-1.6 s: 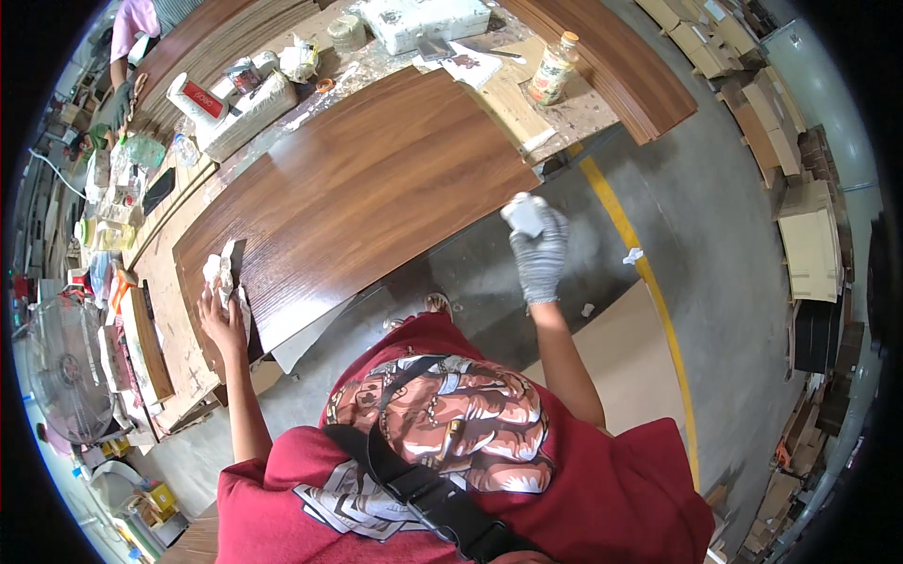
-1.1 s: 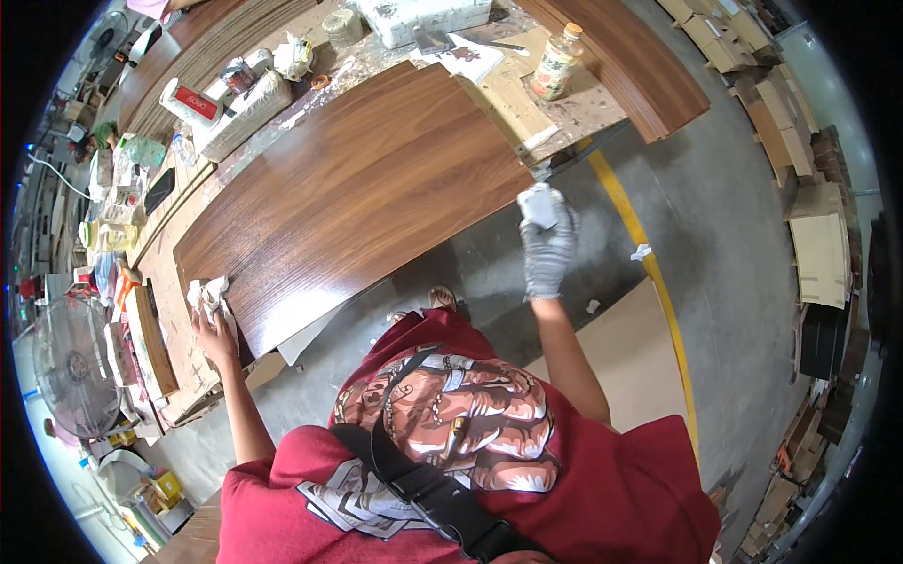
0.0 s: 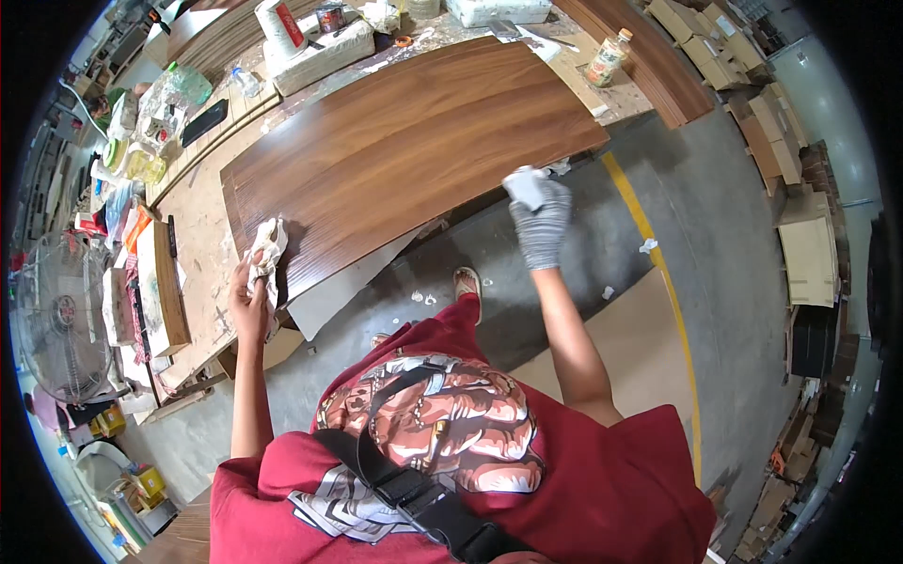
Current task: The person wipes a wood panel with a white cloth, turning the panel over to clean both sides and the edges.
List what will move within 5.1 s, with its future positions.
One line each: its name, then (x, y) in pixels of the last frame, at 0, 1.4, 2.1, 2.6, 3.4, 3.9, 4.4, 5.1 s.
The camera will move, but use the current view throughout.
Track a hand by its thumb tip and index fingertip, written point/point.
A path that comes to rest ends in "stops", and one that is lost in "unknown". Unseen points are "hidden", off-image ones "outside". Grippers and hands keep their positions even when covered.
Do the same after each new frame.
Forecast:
white cloth: (267, 250) (277, 254) (250, 256) (207, 301) (209, 322) (213, 295) (219, 276) (485, 163)
small white sanding block: (525, 188) (492, 205) (394, 254) (347, 282) (382, 260) (470, 217) (521, 195) (511, 100)
left hand: (259, 284)/(259, 257) (263, 296)/(266, 262) (243, 285)/(243, 271) (203, 320)/(206, 309) (204, 341)/(205, 330) (207, 319)/(209, 310) (210, 304)/(212, 293) (470, 190)/(469, 163)
right hand: (514, 206)/(531, 176) (485, 225)/(501, 191) (395, 271)/(400, 235) (353, 294)/(348, 271) (379, 275)/(377, 247) (459, 234)/(471, 205) (506, 210)/(526, 182) (507, 114)/(519, 89)

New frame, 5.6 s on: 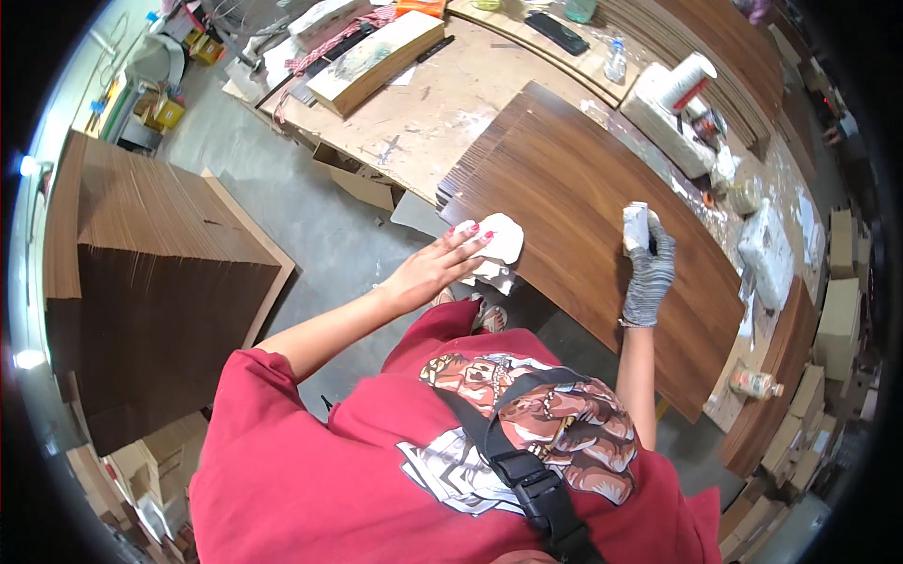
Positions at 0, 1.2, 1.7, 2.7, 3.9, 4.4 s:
white cloth: (495, 248) (448, 265) (455, 259) (453, 261) (450, 256) (443, 220)
small white sanding block: (636, 227) (473, 196) (501, 153) (520, 130) (555, 90) (551, 100)
brown wood panel: (600, 237) (603, 218) (602, 224) (601, 227) (594, 220) (615, 242)
left hand: (457, 276)/(481, 257) (440, 251)/(445, 256) (470, 233)/(474, 242) (470, 236)/(470, 247) (466, 236)/(469, 243) (433, 206)/(434, 213)
right hand: (630, 238)/(649, 220) (482, 213)/(482, 190) (507, 172)/(507, 153) (527, 145)/(527, 127) (551, 96)/(561, 90) (547, 100)/(560, 98)

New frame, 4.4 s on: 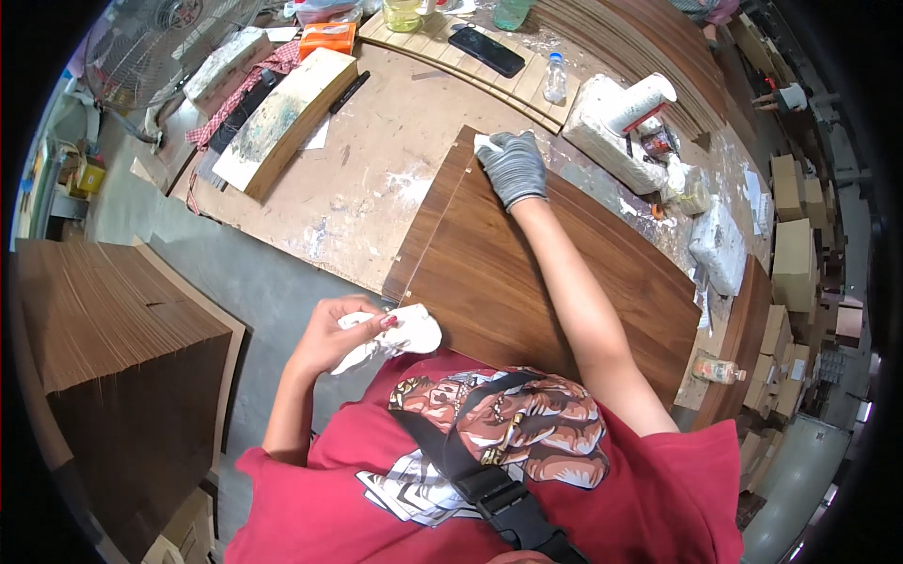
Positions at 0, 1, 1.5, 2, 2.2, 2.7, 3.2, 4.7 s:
white cloth: (397, 333) (482, 282) (489, 282) (489, 284) (490, 284) (492, 284) (489, 283) (501, 272)
small white sanding block: (485, 145) (549, 178) (596, 210) (491, 134) (514, 155) (523, 147) (524, 153) (685, 289)
left hand: (383, 322)/(385, 325) (470, 314)/(480, 295) (474, 311)/(482, 295) (471, 312)/(481, 294) (472, 314)/(486, 295) (475, 314)/(487, 294) (474, 313)/(486, 294) (479, 300)/(493, 285)
right hand: (481, 147)/(495, 139) (536, 187)/(550, 183) (574, 213)/(587, 211) (459, 144)/(468, 144) (517, 151)/(494, 153) (494, 151)/(509, 147) (497, 160)/(512, 157) (671, 285)/(679, 287)

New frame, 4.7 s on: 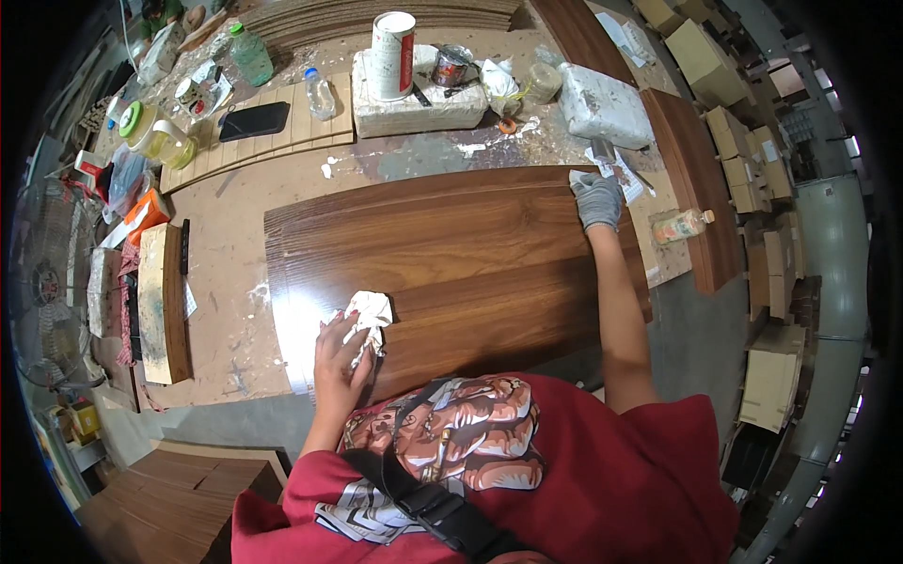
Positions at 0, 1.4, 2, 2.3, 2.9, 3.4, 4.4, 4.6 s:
white cloth: (365, 317) (362, 312) (356, 312) (351, 317) (380, 294) (405, 293) (400, 210) (368, 211)
small white sanding block: (580, 179) (621, 175) (609, 166) (603, 159) (603, 164) (614, 167) stops
left hand: (365, 352)/(365, 334) (361, 348)/(362, 327) (352, 349)/(354, 331) (351, 346)/(353, 330) (385, 325)/(377, 303) (347, 330)/(330, 302) (357, 339)/(338, 309) (359, 339)/(341, 308)
right hand: (566, 183)/(577, 178) (618, 175)/(623, 171) (609, 173)/(613, 165) (606, 159)/(611, 159) (592, 165)/(592, 160) (398, 309)/(383, 270) (386, 219)/(385, 213) (352, 218)/(357, 206)

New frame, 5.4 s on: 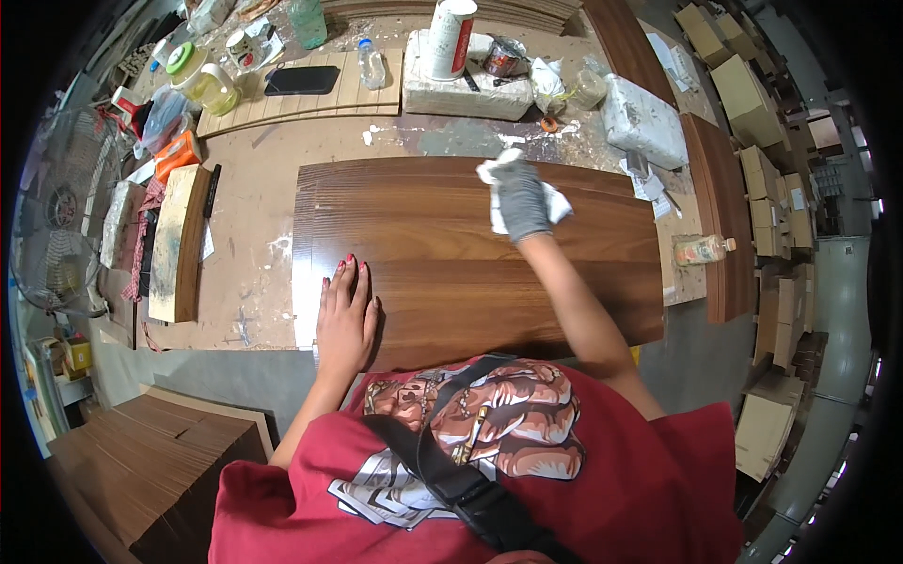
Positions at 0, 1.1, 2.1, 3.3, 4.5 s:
white cloth: (518, 193) (627, 210) (620, 213) (585, 211) (348, 277)
brown wood panel: (483, 265) (483, 265) (483, 265) (483, 265) (456, 232)
left hand: (372, 301)/(361, 267) (360, 303)/(354, 266) (358, 305)/(353, 268) (307, 366)/(279, 356) (318, 366)/(333, 357)
right hand: (496, 171)/(494, 168) (611, 190)/(609, 187) (606, 193)/(608, 186) (583, 193)/(578, 172) (340, 296)/(327, 281)

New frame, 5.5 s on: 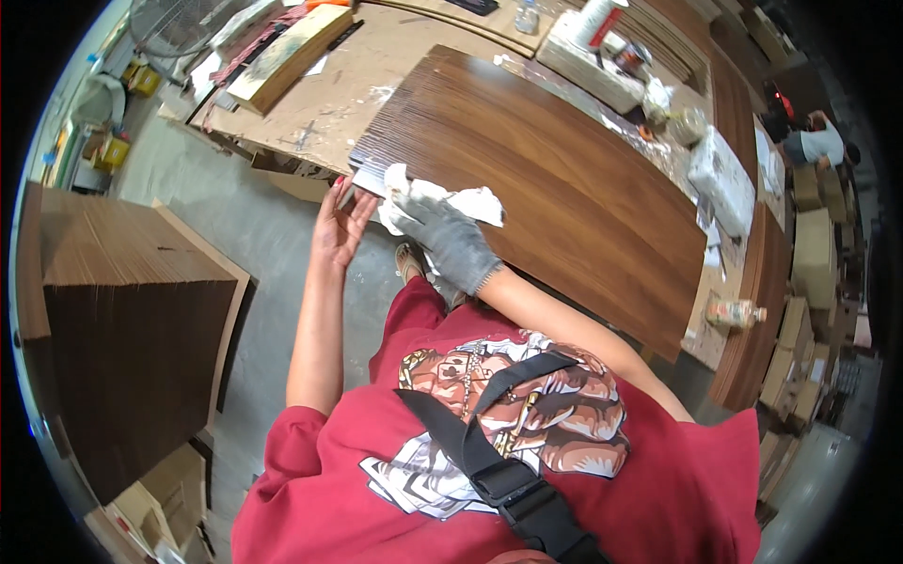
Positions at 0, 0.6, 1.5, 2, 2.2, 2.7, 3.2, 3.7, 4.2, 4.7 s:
white cloth: (430, 202) (415, 195) (644, 325) (766, 341) (752, 306) (745, 313) (724, 356) (742, 320) (678, 316) (682, 292)
brown wood panel: (550, 190) (556, 197) (552, 210) (562, 217) (568, 219) (569, 215) (591, 222) stops
plastic bottle with orange cap: (734, 313) (734, 313) (734, 313) (734, 313) (732, 313) (728, 313) (755, 349) (724, 317) (742, 317) (742, 317)
left hand: (333, 187)/(350, 181) (344, 185)/(354, 176) (343, 172)/(346, 190) (315, 174)/(330, 184) (311, 186)/(326, 201) (295, 192)/(312, 204) (278, 183)/(301, 191) (551, 178)/(551, 178) (607, 322)/(646, 269) (606, 320)/(644, 270)
right hand: (421, 239)/(395, 218) (385, 227)/(373, 197) (650, 331)/(660, 324) (773, 343)/(784, 334) (764, 302)/(769, 295) (756, 309)/(761, 306) (743, 348)/(737, 344) (749, 314)/(757, 310) (688, 306)/(694, 293) (685, 285)/(690, 271)

